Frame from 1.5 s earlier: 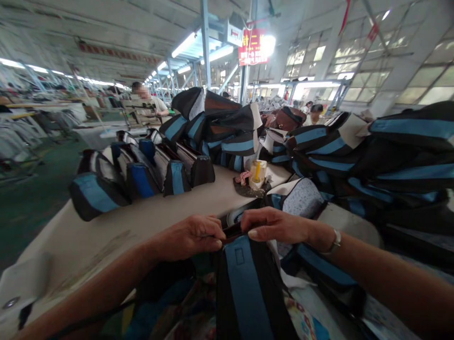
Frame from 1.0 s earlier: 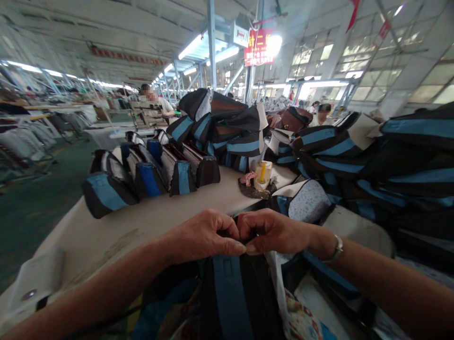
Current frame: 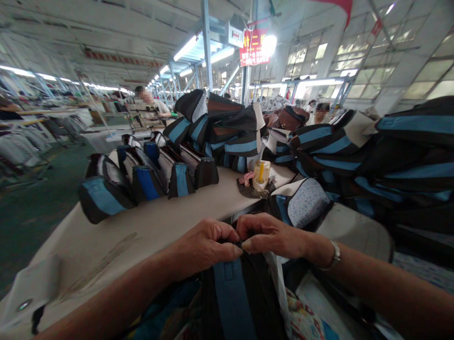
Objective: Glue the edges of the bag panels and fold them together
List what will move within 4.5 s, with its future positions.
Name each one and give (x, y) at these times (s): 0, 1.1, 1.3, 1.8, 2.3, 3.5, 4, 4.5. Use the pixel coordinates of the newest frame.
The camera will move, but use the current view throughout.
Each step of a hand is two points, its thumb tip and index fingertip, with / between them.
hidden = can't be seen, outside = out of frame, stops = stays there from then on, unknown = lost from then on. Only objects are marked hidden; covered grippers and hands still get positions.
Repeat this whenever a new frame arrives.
black bag shell with blue stripe and white panel: (240, 295) (242, 298) (241, 299) (240, 301) (239, 304) (251, 310) (247, 264) (285, 250)
left hand: (239, 256)/(236, 261) (237, 252)/(233, 263) (237, 251)/(233, 260) (236, 252)/(233, 261) (237, 256)/(231, 269) (236, 263)/(219, 279) (247, 302)/(233, 302) (289, 249)/(270, 248)
right hand: (244, 249)/(246, 246) (243, 242)/(246, 248) (243, 256)/(244, 248) (243, 251)/(243, 248) (247, 252)/(246, 253) (246, 270)/(250, 274) (250, 252)/(240, 248) (276, 283)/(283, 283)

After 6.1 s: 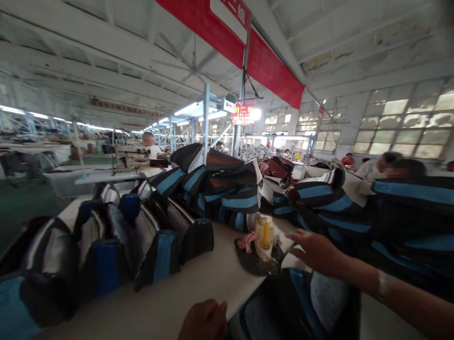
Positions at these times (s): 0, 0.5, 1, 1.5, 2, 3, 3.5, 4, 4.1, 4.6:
black bag shell with brown and blue stripes and patterned lining: (225, 161) (220, 163) (242, 176) outside outside outside outside hidden hidden hidden
right hand: (292, 246)/(286, 236) (228, 160)/(231, 160) (262, 150)/(252, 153) unknown

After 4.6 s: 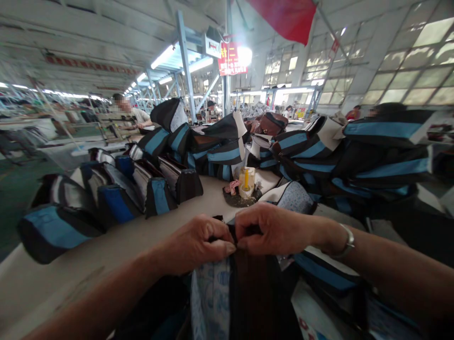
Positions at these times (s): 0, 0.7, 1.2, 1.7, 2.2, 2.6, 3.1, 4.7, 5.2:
black bag shell with brown and blue stripes and patterned lining: (240, 291) (214, 324) (218, 326) (222, 329) (224, 332) (222, 336) outside (198, 273) (203, 283)
left hand: (233, 250)/(223, 259) (207, 293)/(213, 279) (221, 288)/(217, 291) (225, 287)/(217, 295) (219, 285)/(216, 301) (217, 264)/(212, 297) (232, 290)/(212, 311) (190, 235)/(206, 252) (233, 326)/(239, 280)
right hand: (245, 246)/(247, 248) (222, 282)/(224, 270) (221, 271)/(224, 269) (226, 282)/(223, 271) (224, 279)/(225, 274) (233, 279)/(230, 284) (231, 293)/(238, 294) (236, 260)/(240, 273) unknown

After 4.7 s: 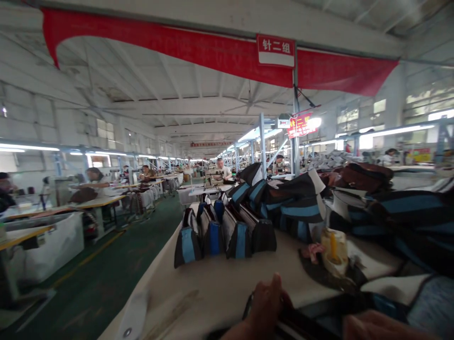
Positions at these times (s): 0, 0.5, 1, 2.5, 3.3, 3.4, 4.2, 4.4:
black bag shell with brown and blue stripes and patterned lining: (294, 323) (309, 326) outside outside outside outside outside outside
left hand: (283, 278)/(296, 310) outside outside outside outside outside outside outside

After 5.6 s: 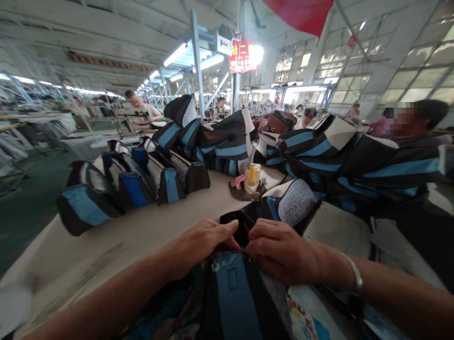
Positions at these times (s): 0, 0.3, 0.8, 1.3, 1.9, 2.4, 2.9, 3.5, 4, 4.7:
black bag shell with brown and blue stripes and patterned lining: (240, 291) (241, 299) (246, 299) (249, 294) (252, 301) (257, 298) (257, 300) (261, 303) (264, 306) (264, 288)
left hand: (241, 226)/(241, 258) (256, 263)/(233, 277) (255, 263)/(243, 278) (247, 231)/(237, 263) (243, 274)/(221, 281) (242, 255)/(231, 271) (239, 270)/(229, 274) (244, 265)/(235, 277) (248, 268)/(244, 280) (258, 292)/(248, 306)
right hand: (257, 256)/(252, 261) (265, 275)/(255, 274) (257, 260)/(265, 265) (249, 260)/(269, 260) (255, 279)/(268, 272) (251, 273)/(267, 269) (244, 277)/(264, 271) (251, 267)/(275, 267) (258, 274)/(274, 277) (270, 302)/(291, 299)

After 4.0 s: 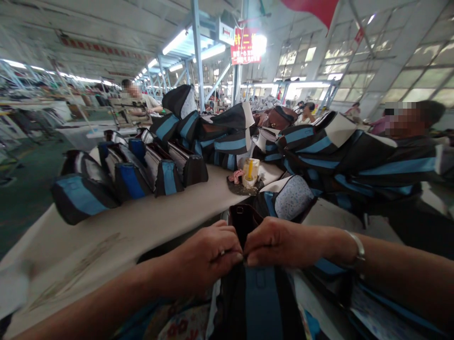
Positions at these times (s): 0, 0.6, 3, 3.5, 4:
black bag shell with brown and blue stripes and patterned lining: (255, 293) (257, 276) hidden hidden (315, 205)
black bag shell with white lining panel: (233, 119) (233, 119) (233, 119) (230, 118) (259, 139)
left hand: (242, 257)/(237, 268) (251, 280)/(240, 292) (188, 212)/(192, 208) unknown
right hand: (252, 263)/(267, 266) (262, 289)/(282, 287) (232, 153)/(231, 147) (223, 105)/(231, 112) (284, 115)/(287, 130)

